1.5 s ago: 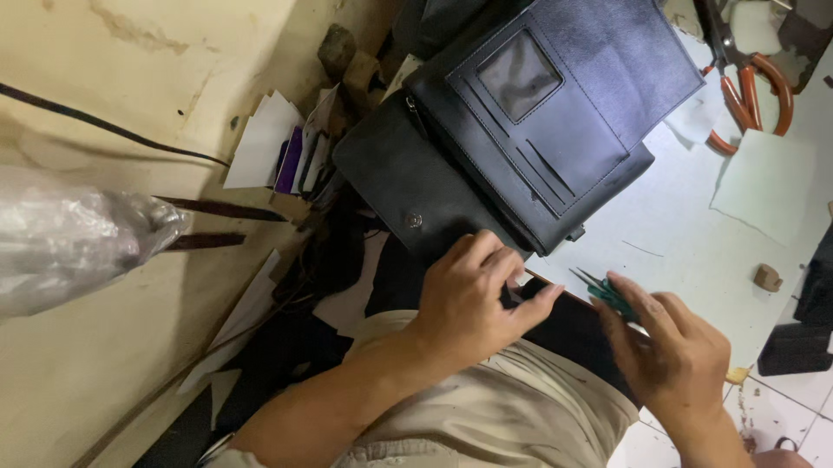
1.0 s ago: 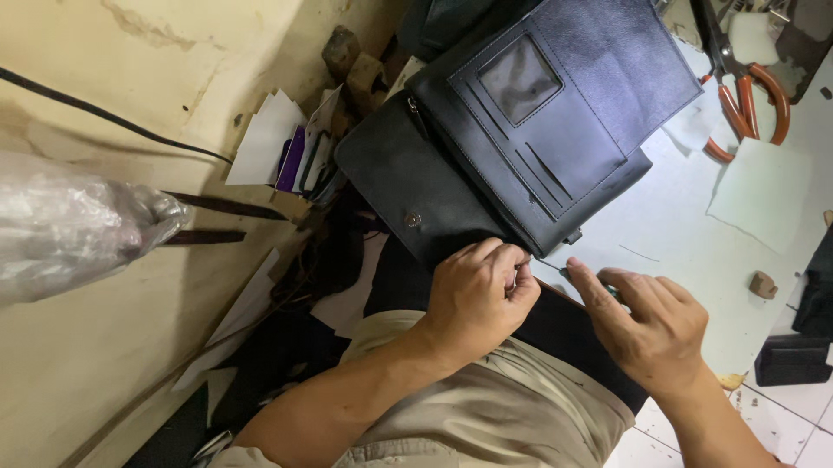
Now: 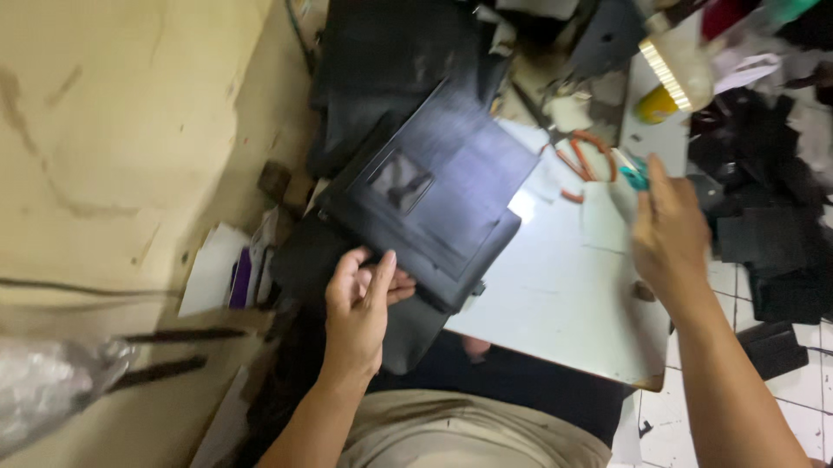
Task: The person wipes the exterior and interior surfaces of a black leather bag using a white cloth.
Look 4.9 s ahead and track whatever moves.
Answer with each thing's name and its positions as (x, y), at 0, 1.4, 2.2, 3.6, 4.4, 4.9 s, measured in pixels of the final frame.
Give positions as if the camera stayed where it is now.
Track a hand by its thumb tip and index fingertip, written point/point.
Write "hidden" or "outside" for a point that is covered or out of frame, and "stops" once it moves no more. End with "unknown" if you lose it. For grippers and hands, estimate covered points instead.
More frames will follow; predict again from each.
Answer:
black leather bag: (416, 227) (476, 263) (452, 267) (449, 262) (457, 268) (462, 269)
white cloth: (608, 217) (608, 217) (401, 231) (524, 288) (503, 270) (452, 274)
teal thread snips: (634, 173) (595, 157) stops
left hand: (390, 264)/(385, 257) (441, 237)/(427, 193) (377, 264)/(370, 234) (370, 241)/(370, 227) (372, 241)/(372, 231) (393, 231)/(380, 227)
right hand: (645, 204)/(653, 164) (637, 277)/(646, 254) (431, 286)/(387, 254) (560, 319)/(527, 283) (534, 316)/(496, 279) (503, 315)/(450, 279)

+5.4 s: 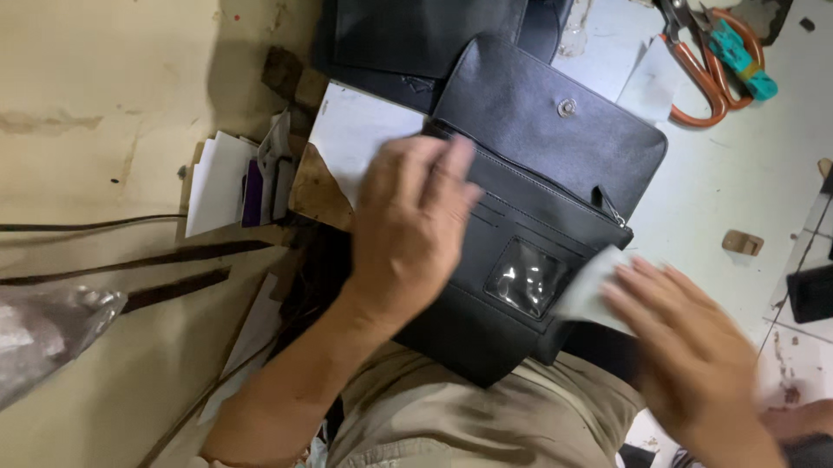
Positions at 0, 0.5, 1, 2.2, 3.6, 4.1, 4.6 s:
black leather bag: (514, 214) (506, 207) (512, 214) (518, 218) (477, 227) (481, 220) (486, 218)
white cloth: (595, 286) (595, 254) (552, 293) (542, 301) (635, 197) stops
left hand: (479, 191)/(464, 140) (517, 259)/(535, 223) (509, 241)/(532, 216) (508, 249)/(538, 222) (488, 229)/(513, 188) (495, 233)/(514, 190) (498, 235)/(519, 191)
right hand: (649, 336)/(606, 305) (639, 300)/(598, 269) (549, 402)/(534, 328) (576, 373)/(532, 334) (540, 275)/(526, 300) (516, 303)/(570, 298) (507, 311)/(545, 320)

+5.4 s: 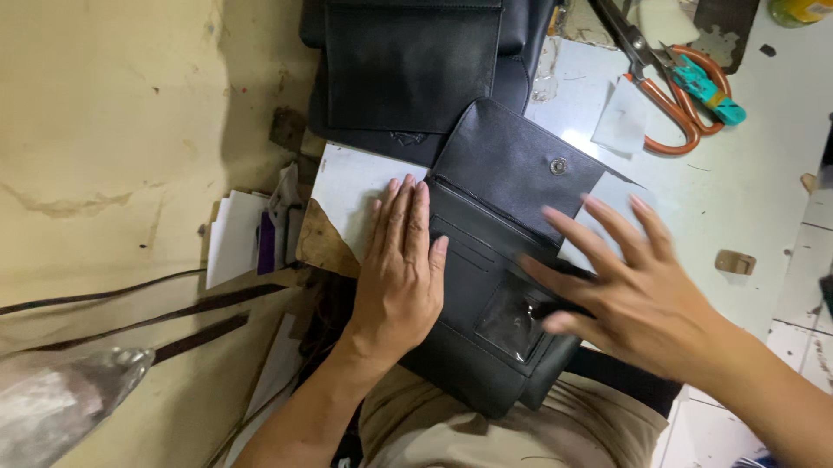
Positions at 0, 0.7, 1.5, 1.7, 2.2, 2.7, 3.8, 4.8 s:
right hand: (548, 338)/(525, 272) (497, 247)/(478, 247) (519, 251)/(498, 258) (514, 254)/(496, 259) (523, 268)/(522, 272) (507, 263)/(511, 257) (478, 247)/(489, 239) (512, 254)/(513, 242)

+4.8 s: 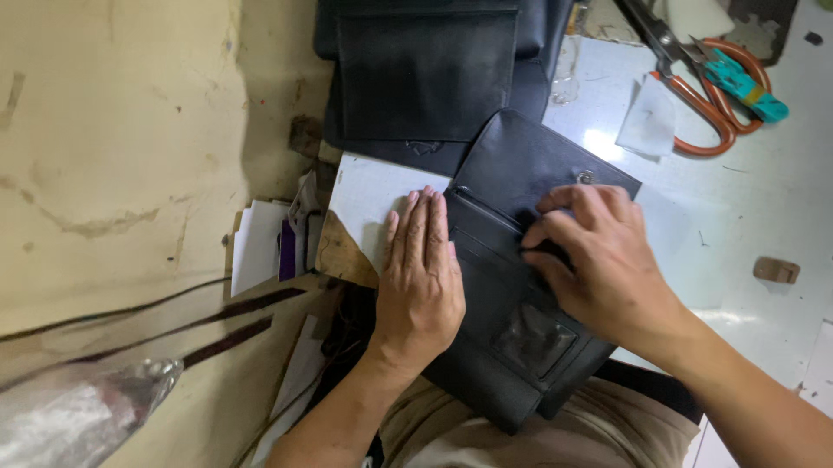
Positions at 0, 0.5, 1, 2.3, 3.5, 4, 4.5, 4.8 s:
black leather bag: (512, 266) (511, 267) (510, 267) (518, 267) (519, 269) (525, 264) stops
white cloth: (669, 231) (669, 231) (669, 231) (669, 231) (669, 231) (661, 244) (615, 305) (608, 299)
left hand: (452, 250)/(442, 202) (446, 257)/(441, 204) (446, 251)/(438, 203) (559, 332)/(557, 289) (628, 350)/(623, 308) (594, 356)/(582, 305) (586, 357)/(562, 294) (586, 353)/(560, 289)
right hand: (531, 263)/(532, 250) (532, 262)/(507, 257) (570, 288)/(552, 287) (627, 349)/(629, 320) (649, 328)/(637, 326) (662, 261)/(682, 269) (613, 339)/(612, 331) (608, 333)/(609, 325)

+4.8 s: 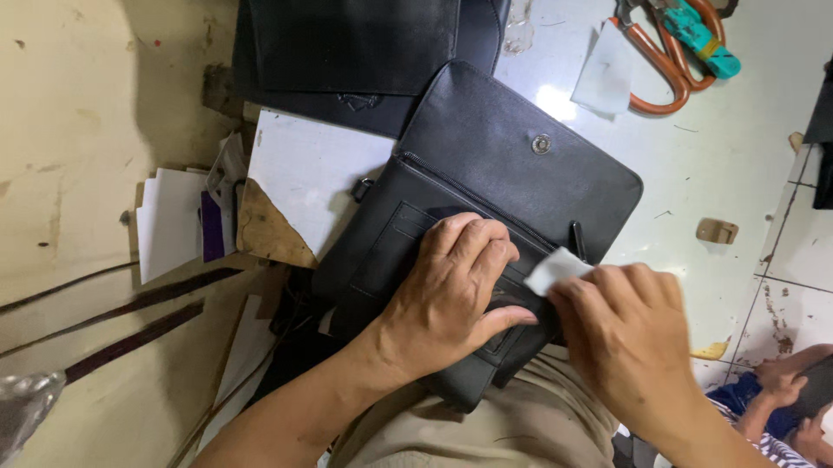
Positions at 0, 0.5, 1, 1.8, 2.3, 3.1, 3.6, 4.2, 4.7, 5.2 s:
black leather bag: (479, 234) (475, 239) (474, 239) (476, 240) (487, 244) (475, 253) (472, 244) (475, 247) (463, 235) (478, 223)
white cloth: (557, 273) (559, 279) (559, 303) (601, 303) (586, 279) (438, 223) (447, 209) (413, 429) (467, 432) (492, 266)
left hand: (536, 332)/(511, 267) (536, 333)/(522, 276) (528, 344)/(519, 266) (548, 300)/(558, 311) (512, 242)/(500, 253) (321, 193)/(334, 204) (280, 316)/(292, 298) (350, 373)/(331, 326) (271, 336)/(344, 280) (288, 332)/(361, 286)
right hand: (558, 309)/(558, 301) (558, 308)/(572, 307) (591, 371)/(559, 334) (614, 340)/(618, 316) (636, 331)/(602, 293) (463, 299)/(400, 249) (444, 261)/(403, 231) outside/(376, 452) outside/(472, 445) (489, 325)/(442, 295)

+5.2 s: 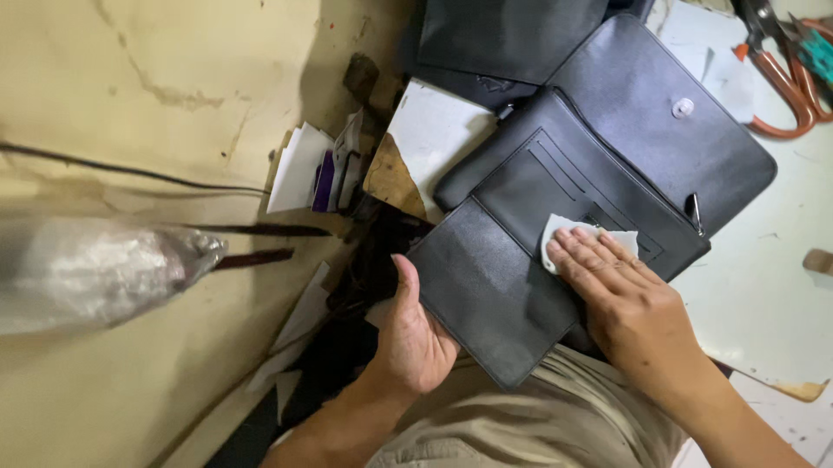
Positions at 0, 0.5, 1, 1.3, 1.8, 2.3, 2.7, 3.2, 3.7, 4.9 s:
black leather bag: (583, 202) (594, 193) (597, 201) (605, 217) (634, 211) (646, 237) (603, 219) (619, 197) (623, 195) (613, 190)
white cloth: (586, 247) (548, 351) (596, 299) (438, 245) (611, 316) (779, 291) (808, 328) (662, 316) (550, 307) (635, 327)
left hand: (395, 266)/(459, 246) (370, 271)/(452, 233) (401, 272)/(470, 250) (370, 283)/(441, 249) (478, 313)/(451, 228) (477, 323)/(491, 308) (574, 219)/(573, 192) (596, 194)/(579, 157) (594, 195)/(587, 153) (598, 186)/(580, 151)
right hand: (579, 292)/(540, 256) (543, 417)/(505, 373) (574, 351)/(544, 304) (449, 285)/(405, 250) (600, 368)/(568, 319) (832, 317)/(785, 281) (804, 351)/(804, 324) (560, 330)/(543, 296) (575, 349)/(548, 306) (596, 342)/(592, 306)

